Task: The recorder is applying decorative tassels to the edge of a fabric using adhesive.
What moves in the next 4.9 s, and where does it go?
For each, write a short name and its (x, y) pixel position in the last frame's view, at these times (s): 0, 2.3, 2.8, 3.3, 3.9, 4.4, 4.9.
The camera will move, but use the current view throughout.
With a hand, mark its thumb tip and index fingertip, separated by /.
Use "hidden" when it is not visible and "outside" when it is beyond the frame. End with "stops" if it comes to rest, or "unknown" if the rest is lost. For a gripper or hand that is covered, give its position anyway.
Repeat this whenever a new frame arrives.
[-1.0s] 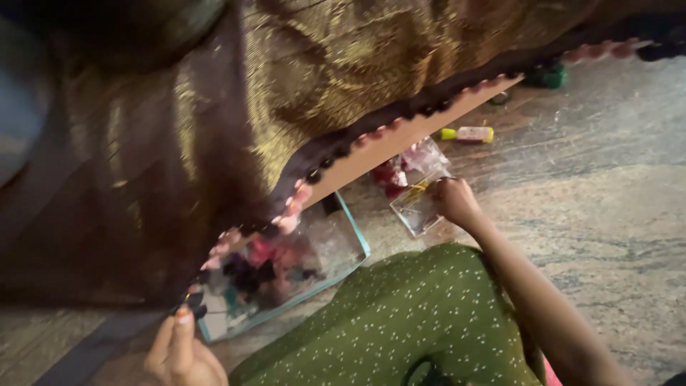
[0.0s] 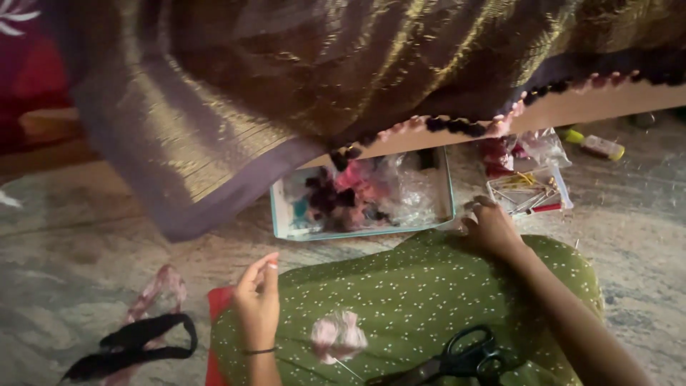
brown and gold saree with tassels: (354, 70) (354, 70) (354, 70) (443, 61) (446, 83) (405, 96) (425, 94)
left hand: (274, 263)/(275, 253) (292, 183)/(300, 184) (318, 174)/(309, 161) (331, 169)/(340, 174) (164, 1)/(155, 37) outside outside

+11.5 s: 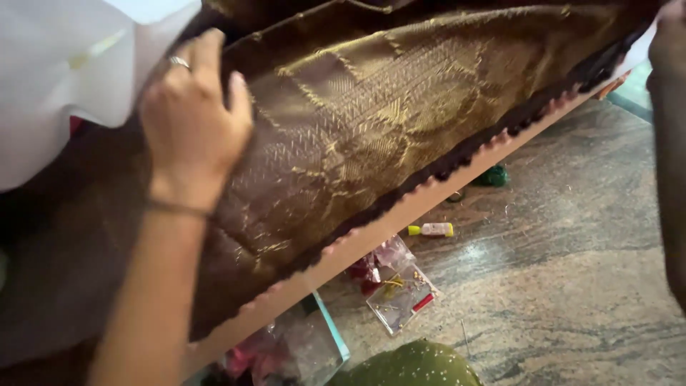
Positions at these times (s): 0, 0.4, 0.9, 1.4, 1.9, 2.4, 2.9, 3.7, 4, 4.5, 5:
brown and gold saree with tassels: (322, 172) (216, 197) (216, 197) (216, 197) (216, 197) (216, 197) (216, 197) (217, 214) stops
glue bottle with yellow base: (436, 229) (436, 229) (421, 237) (384, 363) (411, 351) (439, 328) (407, 344) outside outside (226, 382) (232, 380)
small yellow glue cap: (414, 231) (414, 231) (392, 296) (376, 342) (372, 313) (359, 330) (342, 352) stops
left hand: (239, 72)/(219, 33) (419, 307)/(422, 287) (404, 319)/(403, 304) (383, 300)/(386, 306) (368, 289)/(375, 298) (377, 310)/(371, 299) (226, 317)/(260, 293) (261, 288)/(316, 245) (267, 271)/(327, 247) (263, 277)/(321, 243) (257, 279)/(331, 236)
right hand: (663, 48)/(662, 44) (467, 216)/(464, 203) (440, 240)/(440, 244) (419, 344)/(412, 327) (447, 303)/(435, 288) (466, 287)/(462, 267) (456, 248)/(445, 232) (354, 245)/(346, 225) (346, 249)/(340, 232) (343, 246)/(340, 231) (345, 242)/(340, 229)

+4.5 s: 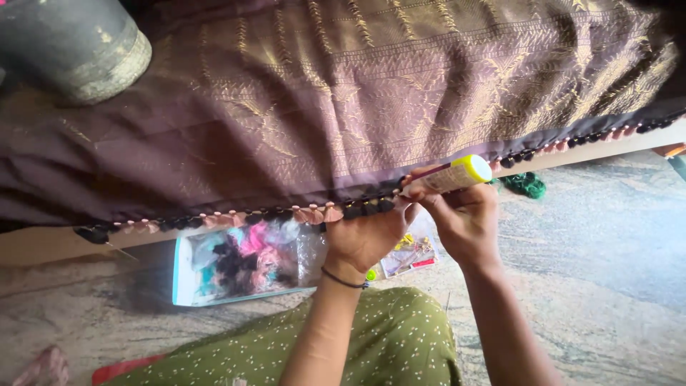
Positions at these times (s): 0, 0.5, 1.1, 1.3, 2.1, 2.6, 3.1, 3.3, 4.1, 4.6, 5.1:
brown and gold saree with tassels: (316, 118) (316, 118) (317, 119) (317, 119) (324, 117) (327, 112) (326, 117) (325, 118) (329, 124) (331, 120) (332, 116)
glue bottle with yellow base: (450, 178) (452, 179) (452, 180) (452, 180) (474, 217) (483, 231) (448, 280) (425, 336) (473, 189) (467, 192) (484, 186)
left hand: (341, 187)/(402, 179) (336, 186)/(411, 178) (340, 187)/(399, 174) (335, 194)/(392, 176) (333, 191)/(403, 183) (336, 197)/(390, 191) (340, 198)/(396, 198) (345, 193)/(394, 205) (393, 223)/(405, 218) (392, 224)/(411, 218) (364, 221)/(385, 244)
right hand: (416, 191)/(416, 179) (419, 189)/(417, 177) (421, 187)/(419, 174) (422, 186)/(419, 175) (428, 211)/(444, 213) (430, 225)/(448, 227) (426, 291)/(434, 283) (431, 340)/(429, 318) (458, 194)/(453, 181) (454, 197)/(449, 190) (466, 190)/(464, 185)

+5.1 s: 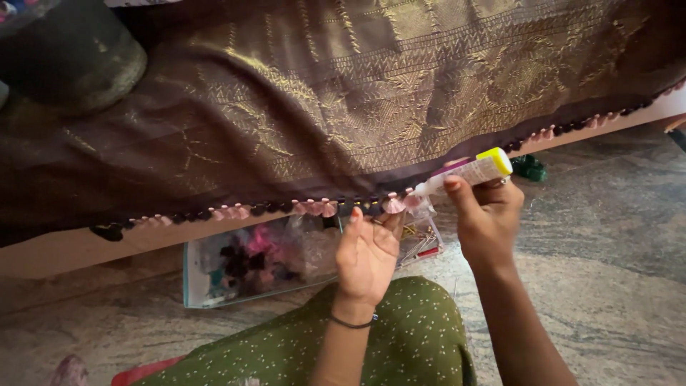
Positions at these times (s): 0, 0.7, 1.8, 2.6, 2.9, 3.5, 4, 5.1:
glue bottle with yellow base: (468, 174) (485, 180) (518, 289) (514, 210) (486, 194) (484, 192) (480, 195) (511, 189)
left hand: (353, 214)/(375, 237) (357, 215)/(372, 216) (367, 220)/(394, 211) (359, 216)/(391, 212) (358, 215)/(398, 208) (358, 213)/(401, 201) (360, 212)/(400, 202) (363, 212)/(393, 206)
right hand: (451, 179)/(450, 174) (462, 187)/(465, 174) (502, 284)/(515, 280) (501, 215)/(503, 189) (462, 203)/(464, 181) (456, 200)/(459, 179) (456, 203)/(459, 184) (486, 191)/(491, 179)

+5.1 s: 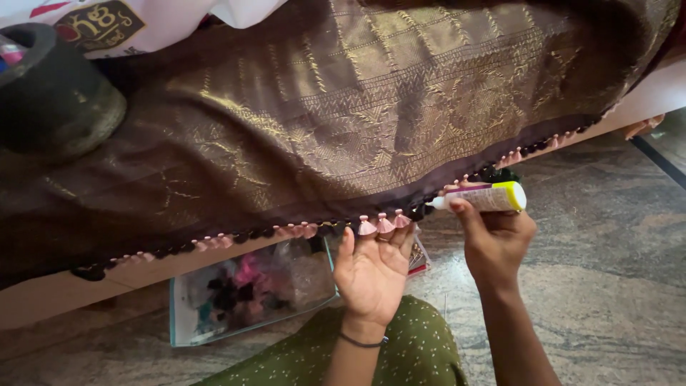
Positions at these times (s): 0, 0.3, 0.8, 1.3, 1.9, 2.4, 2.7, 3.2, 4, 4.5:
brown and gold saree with tassels: (300, 134) (305, 131) (309, 135) (310, 135) (313, 132) stops
glue bottle with yellow base: (482, 198) (492, 198) (488, 195) (505, 194) (512, 192) (516, 192) (524, 185) (539, 184) (550, 179) (541, 176)
right hand: (460, 202)/(463, 190) (465, 201)/(470, 190) (465, 199)/(468, 188) (480, 193)/(485, 187) (485, 191)/(490, 187) (491, 189)/(500, 187) (499, 182)/(508, 180) (517, 178)/(528, 178) (527, 171)/(538, 170) (518, 168)/(528, 169)

